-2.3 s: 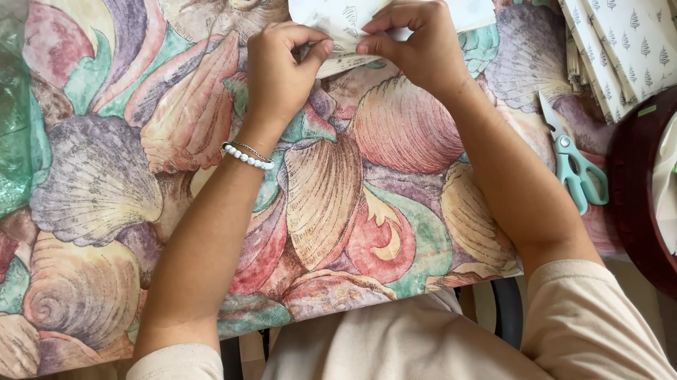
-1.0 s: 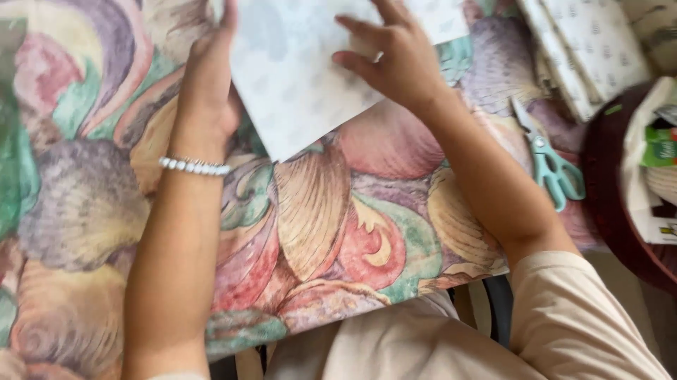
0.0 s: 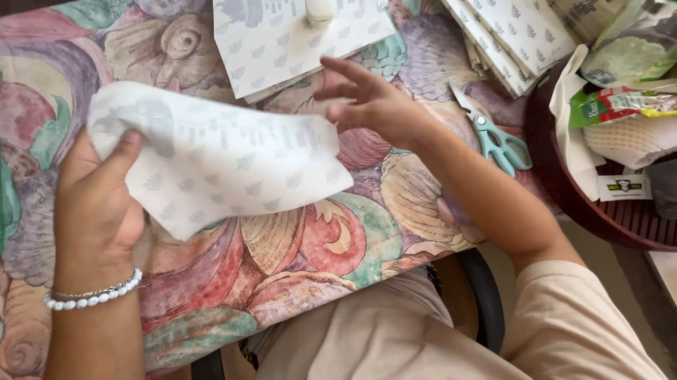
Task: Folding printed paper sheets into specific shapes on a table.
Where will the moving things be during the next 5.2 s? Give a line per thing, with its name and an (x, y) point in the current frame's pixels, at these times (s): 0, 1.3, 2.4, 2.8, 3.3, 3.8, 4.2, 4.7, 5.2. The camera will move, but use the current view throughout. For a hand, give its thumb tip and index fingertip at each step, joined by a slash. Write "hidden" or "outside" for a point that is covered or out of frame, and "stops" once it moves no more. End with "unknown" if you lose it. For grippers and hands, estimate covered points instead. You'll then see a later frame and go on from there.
white leaf-printed paper sheet: (220, 153) (226, 125) (259, 94) stops
left hand: (139, 133)/(128, 104) (144, 128)/(143, 132) (172, 111)/(166, 115) (174, 107)/(172, 118) (170, 104)/(169, 116) (182, 112)/(179, 93) (173, 112)/(175, 108) (168, 108)/(169, 100) (164, 109)/(170, 108)
right hand: (338, 106)/(319, 69) (347, 102)/(362, 44) (351, 94)/(374, 39) (354, 90)/(369, 43) (355, 88)/(374, 40) (350, 97)/(378, 44) (349, 96)/(385, 38) stops

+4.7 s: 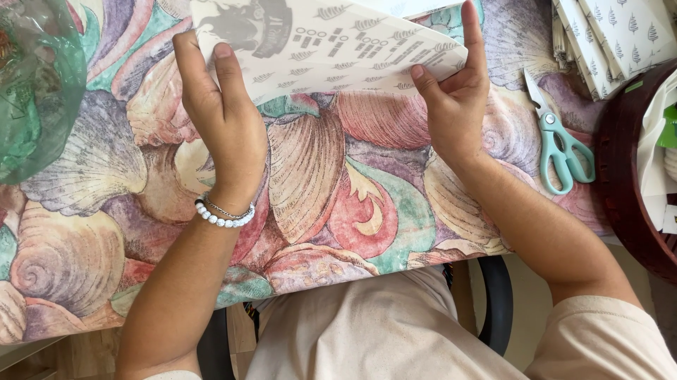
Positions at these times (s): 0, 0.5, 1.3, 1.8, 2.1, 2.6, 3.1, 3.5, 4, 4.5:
white leaf-printed paper sheet: (323, 46) (322, 50) (329, 47) (307, 35) (311, 95) (346, 180) (342, 182) (339, 182) (341, 182) (333, 169)
left hand: (216, 49)/(217, 39) (213, 49)/(217, 49) (219, 45)/(223, 51) (212, 46)/(224, 53) (235, 126)/(233, 152) (281, 127)/(285, 122) (272, 127)/(280, 125) (271, 128)/(279, 128) (272, 128)/(282, 127) (272, 126)/(236, 85)
right hand: (413, 68)/(472, 6) (409, 67)/(468, 6) (409, 68)/(473, 3) outside (365, 22)/(370, 24) (343, 119)/(333, 113) (343, 120)/(334, 115) (342, 122)/(334, 116) (341, 122)/(335, 116) (339, 107)/(341, 107)

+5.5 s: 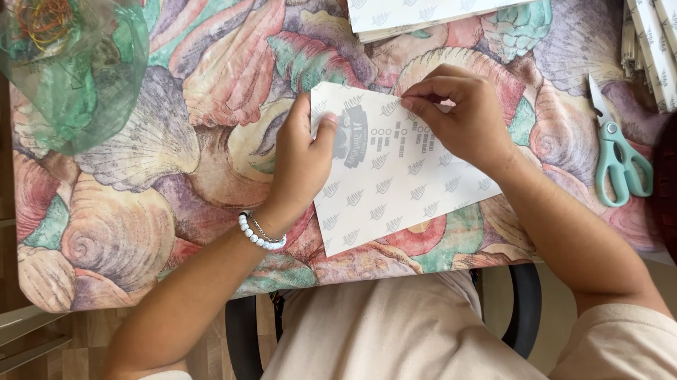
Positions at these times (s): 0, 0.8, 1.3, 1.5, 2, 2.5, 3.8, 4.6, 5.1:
left hand: (330, 112)/(327, 112) (330, 98)/(338, 93) (320, 94)/(338, 95) (308, 91)/(328, 104) (321, 97)/(319, 108) (334, 106)/(327, 113) (344, 127)/(364, 111) (346, 130)/(367, 108) (348, 126)/(368, 107)
right hand: (404, 98)/(404, 95) (393, 101)/(393, 102) (392, 100)/(391, 100) (394, 101)/(392, 102) (403, 104)/(390, 107) (405, 114)/(376, 108) (418, 114)/(401, 114) (472, 115)/(466, 113) (476, 121)/(478, 125)

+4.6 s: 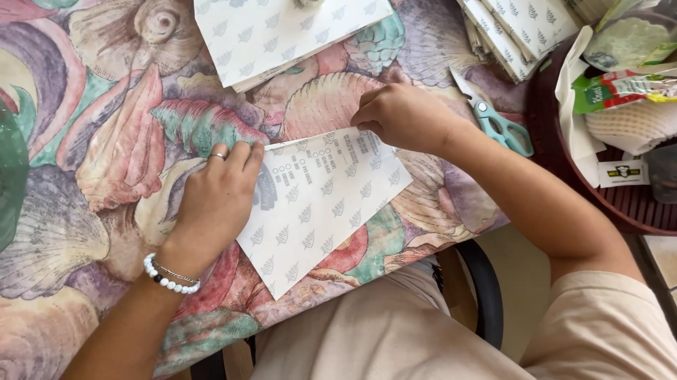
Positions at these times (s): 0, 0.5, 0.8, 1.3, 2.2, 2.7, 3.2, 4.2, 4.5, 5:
left hand: (242, 173)/(257, 148) (242, 170)/(257, 148) (242, 174)/(257, 146) (247, 180)/(265, 149) (266, 170)/(273, 150) (278, 171)/(284, 138) (277, 175)/(286, 139) (276, 171)/(286, 137) (275, 173)/(289, 139) (284, 174)/(296, 138)
right hand: (357, 128)/(352, 127) (361, 133)/(365, 135) (366, 128)/(368, 132) (365, 133)/(374, 139) (366, 135)/(377, 143) (317, 136)/(321, 140) (325, 139)/(332, 141) (363, 132)/(354, 128) (355, 132)/(357, 131) (375, 127)/(366, 133)

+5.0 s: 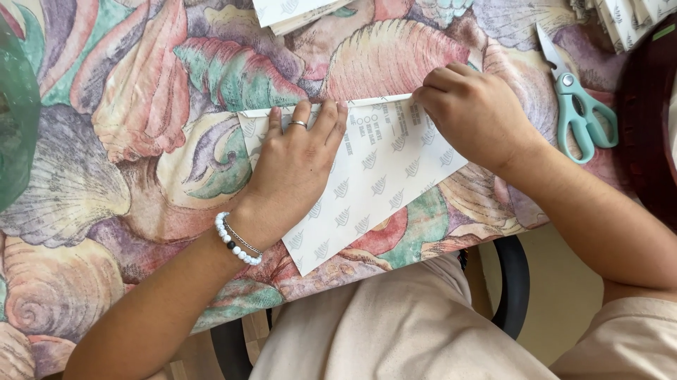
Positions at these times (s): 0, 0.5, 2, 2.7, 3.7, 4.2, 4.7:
white leaf-printed paper sheet: (347, 161) (348, 160) (345, 162) (329, 174) (348, 165) (352, 164) (534, 160)
left hand: (322, 144)/(341, 104) (326, 142)/(353, 101) (323, 142)/(352, 98) (271, 154)/(278, 113) (380, 114)/(389, 97) (383, 107)/(380, 100) (522, 145)/(509, 119)
right hand: (433, 97)/(420, 104) (424, 105)/(425, 109) (484, 63)/(468, 74) (342, 147)/(338, 102) (502, 158)/(503, 135) (499, 160)/(504, 131) (544, 157)/(651, 87)

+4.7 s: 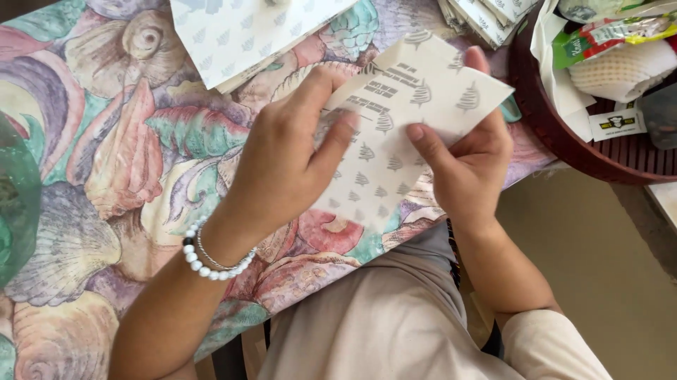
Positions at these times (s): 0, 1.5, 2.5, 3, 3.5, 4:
white leaf-printed paper sheet: (397, 127) (346, 148) (362, 135) (356, 124) (375, 135) (371, 146)
left hand: (358, 112)/(354, 99) (276, 163)/(278, 158) (272, 151)/(266, 134) (264, 149)/(264, 142) (288, 178)/(287, 174) (289, 193)/(293, 189)
right hand: (415, 126)/(470, 61) (374, 154)/(435, 80) (323, 121)/(275, 120) (318, 180)/(314, 171) (325, 216)/(321, 190) (331, 204)/(322, 194)

